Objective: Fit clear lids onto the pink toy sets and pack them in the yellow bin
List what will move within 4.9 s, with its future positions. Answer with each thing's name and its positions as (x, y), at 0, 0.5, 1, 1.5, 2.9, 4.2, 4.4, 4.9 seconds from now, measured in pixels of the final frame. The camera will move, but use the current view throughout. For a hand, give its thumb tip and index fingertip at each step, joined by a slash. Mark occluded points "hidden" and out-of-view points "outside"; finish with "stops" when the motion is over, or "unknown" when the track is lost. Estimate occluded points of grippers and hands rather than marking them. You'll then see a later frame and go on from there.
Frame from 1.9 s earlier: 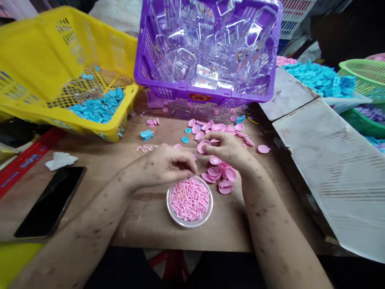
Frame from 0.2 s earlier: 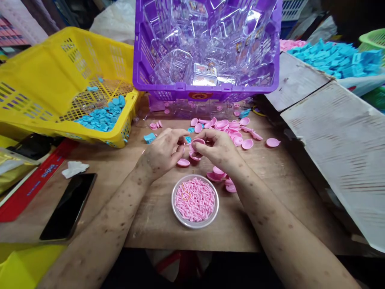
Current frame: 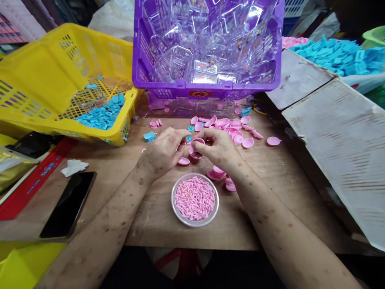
small pink toy pan: (197, 144) (195, 146) (179, 149) (179, 149) hidden hidden hidden hidden
small pink toy pan: hidden hidden hidden (210, 143) (195, 143) (193, 144) (191, 143) (188, 160)
left hand: (184, 144)/(193, 136) (185, 148)/(196, 138) (198, 200)/(195, 196) (197, 193)/(194, 197) (180, 141)/(185, 140) (183, 146)/(193, 144) (185, 145)/(195, 141) (191, 169)/(193, 164)
right hand: (191, 145)/(194, 145) (191, 137)/(196, 145) (220, 160)/(218, 154) (205, 144)/(211, 148) (187, 144)/(190, 146) (183, 143)/(190, 147) (186, 139)/(190, 145) (211, 171)/(210, 170)

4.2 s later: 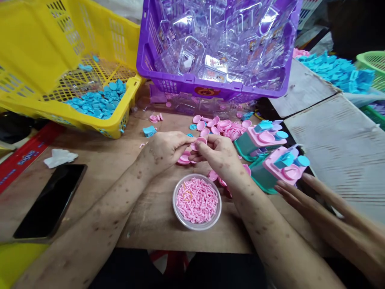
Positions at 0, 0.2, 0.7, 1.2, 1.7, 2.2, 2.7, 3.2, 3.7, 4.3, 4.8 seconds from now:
small pink toy pan: (200, 144) (199, 143) (192, 161) hidden hidden hidden hidden hidden hidden hidden hidden
small pink toy pan: hidden hidden hidden (211, 150) (199, 166) (200, 148) (203, 152) (200, 152) (201, 151) (200, 151) (199, 153)
left hand: (188, 145)/(198, 144) (190, 144)/(201, 141) (196, 170)/(197, 164) (199, 188)/(202, 191) (179, 183)/(183, 188) (179, 146)/(186, 147) (185, 147)/(191, 150) (193, 151)/(198, 149) (191, 146)/(194, 141) (186, 146)/(198, 137) (188, 148)/(199, 141)
right hand: (188, 142)/(194, 147) (192, 137)/(194, 145) (212, 172)/(212, 171) (207, 149)/(210, 149) (193, 162)/(197, 165) (190, 144)/(195, 152) (193, 148)/(198, 155) (199, 148)/(195, 153) (198, 148)/(194, 148) (195, 148)/(197, 150) (194, 149)/(195, 154)

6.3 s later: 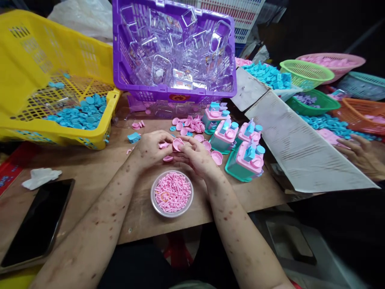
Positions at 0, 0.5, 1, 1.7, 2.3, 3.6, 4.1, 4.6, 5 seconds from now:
small pink toy pan: (177, 144) (167, 150) (167, 150) hidden hidden hidden hidden hidden hidden
small pink toy pan: hidden hidden (208, 158) (176, 134) (180, 140) (181, 143) (179, 142) (170, 150) (170, 150)
left hand: (172, 146)/(174, 145) (163, 136)/(168, 135) (166, 137)/(170, 136) (168, 135)/(172, 134) (170, 136)/(175, 134) (173, 145)/(179, 143) (171, 141)/(175, 140) (167, 149)/(168, 147) (168, 189)/(166, 188)
right hand: (174, 144)/(175, 139) (207, 161)/(203, 157) (209, 154)/(205, 153) (170, 135)/(173, 138) (173, 140)/(174, 147) (176, 145)/(175, 150) (185, 134)/(181, 144) (206, 167)/(201, 166) (208, 163)/(199, 154)

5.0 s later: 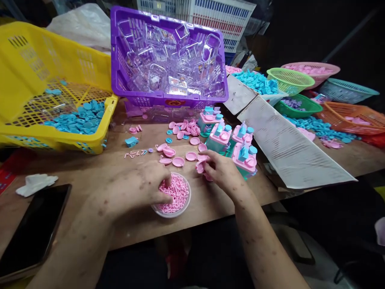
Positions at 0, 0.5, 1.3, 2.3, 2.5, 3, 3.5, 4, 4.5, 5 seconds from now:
small pink toy pan: (203, 159) (203, 166) (174, 146) (171, 152) (168, 150) (169, 152) (169, 152) hidden hidden hidden
small pink toy pan: hidden hidden hidden hidden hidden hidden (193, 150) (186, 147) (174, 152) (173, 154)
left hand: (167, 191)/(165, 190) (168, 189)/(167, 195) (157, 137)/(157, 135) (162, 151)/(167, 150) (160, 150)/(163, 149) (173, 186)/(173, 183) (172, 182)/(173, 186) (168, 166)/(173, 163) (158, 144)/(160, 142) (164, 150)/(169, 148)
right hand: (205, 165)/(197, 156) (203, 168)/(198, 165) (164, 144)/(166, 148) (164, 150)/(162, 155) (176, 139)/(170, 139) (197, 151)/(188, 146) (193, 145)/(187, 149) (181, 146)/(178, 130) (160, 155)/(165, 143) (163, 154)/(167, 160)

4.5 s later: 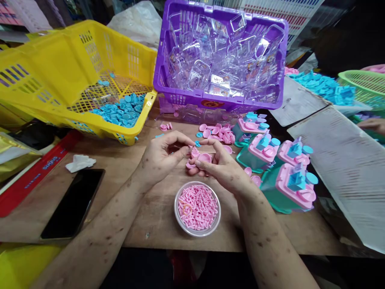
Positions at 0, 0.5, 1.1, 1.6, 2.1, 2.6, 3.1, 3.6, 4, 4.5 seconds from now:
small pink toy pan: (204, 159) (203, 161) (204, 162) (196, 169) (175, 167) hidden hidden hidden hidden hidden
small pink toy pan: hidden hidden hidden hidden (242, 193) (243, 195) (243, 191) (226, 185) (229, 184) (230, 194)
left hand: (193, 149)/(195, 147) (199, 158)/(204, 156) (198, 160)/(202, 157) (194, 166)/(197, 169) (176, 161)/(176, 159) (194, 200)/(193, 205) (204, 183)/(213, 187) (213, 180)/(221, 177) (211, 174)/(219, 169) (222, 192)/(230, 189)
right hand: (192, 161)/(198, 147) (196, 161)/(197, 168) (199, 162)/(198, 173) (194, 168)/(201, 181) (242, 191)/(235, 187) (239, 192)/(235, 182) (238, 187)/(245, 184) (215, 178)/(220, 184) (217, 178)/(221, 182) (216, 187)/(225, 191)

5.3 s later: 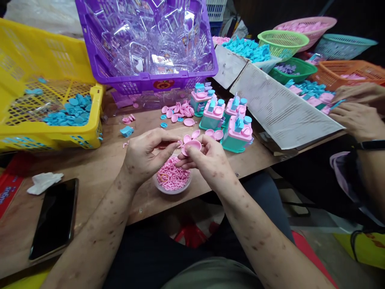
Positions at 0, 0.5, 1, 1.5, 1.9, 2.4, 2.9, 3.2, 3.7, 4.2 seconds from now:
small pink toy pan: (192, 148) (189, 148) (152, 153) hidden hidden hidden hidden hidden hidden hidden
small pink toy pan: hidden hidden (210, 163) (187, 138) (159, 121) (165, 122) (165, 123) (164, 124) (163, 126) (150, 137)
left hand: (180, 145)/(182, 142) (179, 149)/(181, 148) (149, 140)/(150, 141) (178, 154)/(183, 157) (154, 121)/(153, 123) (163, 126)/(159, 126) (162, 127)/(159, 126) (162, 130)/(161, 128) (157, 131)/(157, 130) (163, 144)/(164, 140)
right hand: (180, 145)/(188, 146) (176, 142)/(183, 147) (209, 164)/(212, 163) (186, 140)/(184, 133) (155, 127)/(161, 123) (162, 126)/(158, 129) (162, 128)/(156, 130) (162, 128)/(155, 129) (162, 135)/(153, 124) (196, 135)/(192, 136)

